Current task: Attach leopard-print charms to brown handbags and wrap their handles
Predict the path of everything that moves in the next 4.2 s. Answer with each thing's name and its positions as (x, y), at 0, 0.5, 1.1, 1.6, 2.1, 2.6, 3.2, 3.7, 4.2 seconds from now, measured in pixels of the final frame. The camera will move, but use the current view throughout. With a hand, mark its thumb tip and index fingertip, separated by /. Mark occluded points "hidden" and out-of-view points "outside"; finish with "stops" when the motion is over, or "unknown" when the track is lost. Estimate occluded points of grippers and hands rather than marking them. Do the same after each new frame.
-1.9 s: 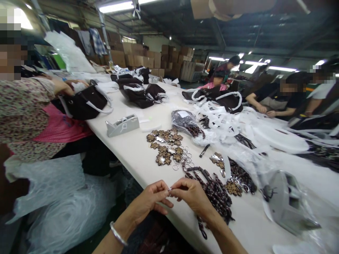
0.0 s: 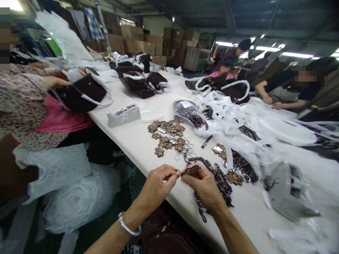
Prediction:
metal key ring: (178, 173) (179, 174) (178, 177) (180, 182) (175, 181) (174, 179) (175, 176) (180, 178) (182, 179)
leopard-print flower charm: (191, 170) (190, 173) (189, 182) (190, 187) (180, 179) (179, 177) (178, 174) (184, 175) (189, 176)
dark brown braided strap: hidden hidden hidden hidden (195, 159) (194, 160) (194, 149) (200, 176) (197, 178)
left hand: (177, 175)/(182, 180) (179, 178)/(185, 182) (177, 180)/(182, 183) (178, 185)/(180, 188) (176, 181)/(176, 184) (175, 179)/(175, 181) (175, 178)/(175, 180) (180, 180)/(182, 182) (180, 182)/(183, 187)
right hand: (183, 176)/(187, 172) (181, 176)/(184, 173) (182, 179)/(182, 180) (183, 185)/(184, 184) (198, 166)/(197, 166) (199, 169)/(198, 170) (199, 159)/(195, 157) (186, 182)/(190, 176) (184, 181)/(187, 178)

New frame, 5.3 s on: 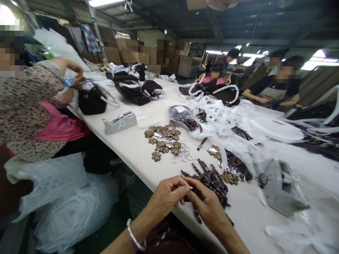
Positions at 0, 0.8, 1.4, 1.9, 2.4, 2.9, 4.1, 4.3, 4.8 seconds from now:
leopard-print flower charm: (156, 156) (156, 156) (156, 156) (157, 153) (179, 174) (189, 176) hidden hidden hidden
metal key ring: hidden hidden hidden hidden hidden (177, 155) (180, 175) (182, 178) (183, 183)
left hand: (189, 187)/(189, 192) (178, 185)/(180, 182) (168, 169)/(168, 168) (160, 157)/(156, 155) (175, 169)/(173, 173) (173, 160)/(175, 162) (179, 173)/(177, 176) (181, 176)/(180, 177) (179, 186)/(182, 187)
right hand: (188, 192)/(186, 178) (199, 178)/(197, 179) (185, 183)/(184, 183) (184, 184)/(183, 180) (179, 177)/(179, 178) (192, 173)/(193, 171) (187, 174)/(184, 177) (186, 175)/(186, 180) (184, 179)/(187, 185)

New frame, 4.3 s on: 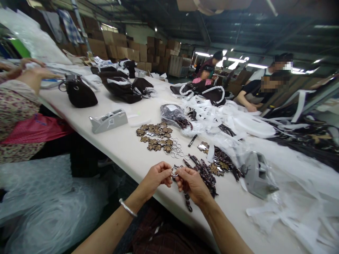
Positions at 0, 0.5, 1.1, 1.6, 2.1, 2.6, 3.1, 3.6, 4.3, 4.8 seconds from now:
leopard-print flower charm: hidden hidden hidden hidden hidden (179, 163) (179, 176) (182, 174) stops
metal key ring: (174, 172) (175, 178) (172, 188) (168, 177) (169, 176) (169, 175) (172, 176) (174, 178) stops
left hand: (173, 171)/(172, 172) (171, 180)/(174, 181) (170, 191)/(170, 194) (168, 180)/(165, 182) (168, 177)/(166, 179) (169, 177)/(167, 179) (173, 177)/(170, 180) (176, 181)/(175, 183) stops
right hand: (178, 169)/(178, 175) (176, 174)/(179, 179) (179, 178)/(180, 187) (177, 167)/(176, 167) (182, 160)/(181, 160) (179, 163)/(181, 164) (180, 170)/(186, 169) (178, 175)/(181, 167) stops

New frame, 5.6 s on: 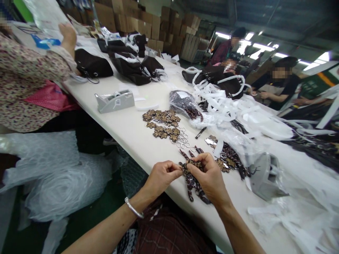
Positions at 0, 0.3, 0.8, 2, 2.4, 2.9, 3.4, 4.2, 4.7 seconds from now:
leopard-print flower charm: (192, 168) (193, 168) (195, 172) (200, 173) (201, 173) (198, 173) (199, 170) (171, 173) (178, 175)
metal key ring: (182, 169) (182, 168) (183, 170) (185, 173) (187, 173) (183, 172) (184, 173) (174, 166) (178, 167)
dark brown braided strap: hidden hidden hidden hidden hidden hidden (184, 156) (183, 152) (186, 174)
left hand: (183, 172)/(182, 173) (182, 171)/(182, 172) (181, 172)/(183, 173) (186, 177)/(185, 176) (186, 174)/(186, 175) (180, 174)/(184, 175) (181, 176)/(183, 178) (173, 168)/(173, 169) (174, 167)/(177, 168)
right hand: (189, 163)/(195, 161) (188, 165)/(195, 163) (186, 171)/(190, 171) (188, 172)/(188, 170) (190, 175)/(190, 171) (187, 172)/(188, 171) (189, 172)/(191, 174) (184, 153)/(183, 153) (182, 165)/(182, 165)

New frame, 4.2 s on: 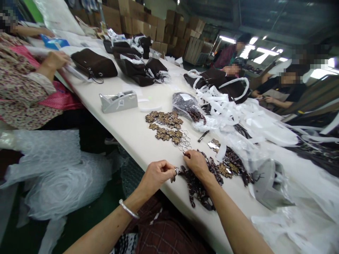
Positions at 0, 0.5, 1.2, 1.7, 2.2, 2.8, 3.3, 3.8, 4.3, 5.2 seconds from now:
leopard-print flower charm: (173, 177) (179, 179) (181, 180) (188, 181) (206, 170) (226, 157) stops
metal key ring: (176, 170) (181, 171) (183, 176) (199, 170) hidden hidden hidden hidden hidden hidden
dark brown braided strap: (186, 155) (189, 179) (190, 185) (205, 188) hidden hidden hidden hidden hidden hidden
metal key ring: hidden hidden hidden hidden hidden hidden (181, 141) (187, 164) (187, 169) (185, 178)
left hand: (176, 172)/(175, 173) (177, 172)/(179, 172) (179, 176)/(180, 178) (181, 168)/(184, 165) (165, 157)/(167, 158) (177, 145)/(179, 146) (181, 144)/(180, 146) (186, 164)/(184, 167) (187, 168)/(183, 172) (187, 177)/(182, 178)
right hand: (187, 157)/(186, 156) (185, 169)/(185, 170) (186, 174)/(180, 171) (201, 171)/(196, 173) (215, 164)/(212, 161) (182, 181)/(180, 175) (185, 177)/(183, 172) (191, 169)/(186, 170) (194, 169)/(189, 171) (187, 176)/(184, 179)

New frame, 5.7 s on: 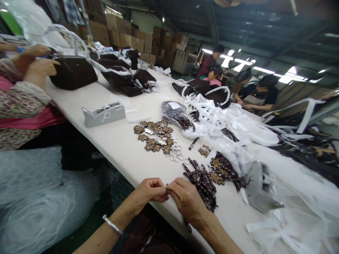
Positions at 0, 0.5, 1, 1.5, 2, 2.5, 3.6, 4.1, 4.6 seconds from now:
metal key ring: (167, 188) (164, 185) (157, 181) (161, 180) (172, 185) (173, 186) (175, 190) stops
leopard-print flower charm: (166, 150) (166, 150) (164, 147) (175, 164) (181, 174) (188, 188) (184, 196) stops
left hand: (168, 191)/(164, 192) (165, 185)/(161, 187) (158, 180)/(154, 184) (161, 179)/(158, 183) (173, 184)/(169, 187) (175, 185)/(170, 188) (174, 194)/(174, 195) stops
right hand: (171, 189)/(167, 194) (177, 165)/(175, 167) (165, 151)/(164, 150) (180, 158)/(178, 158) (189, 171)/(189, 170) (185, 182)/(184, 177) (177, 194)/(184, 194) (178, 193)/(184, 193) (179, 191)/(184, 192)

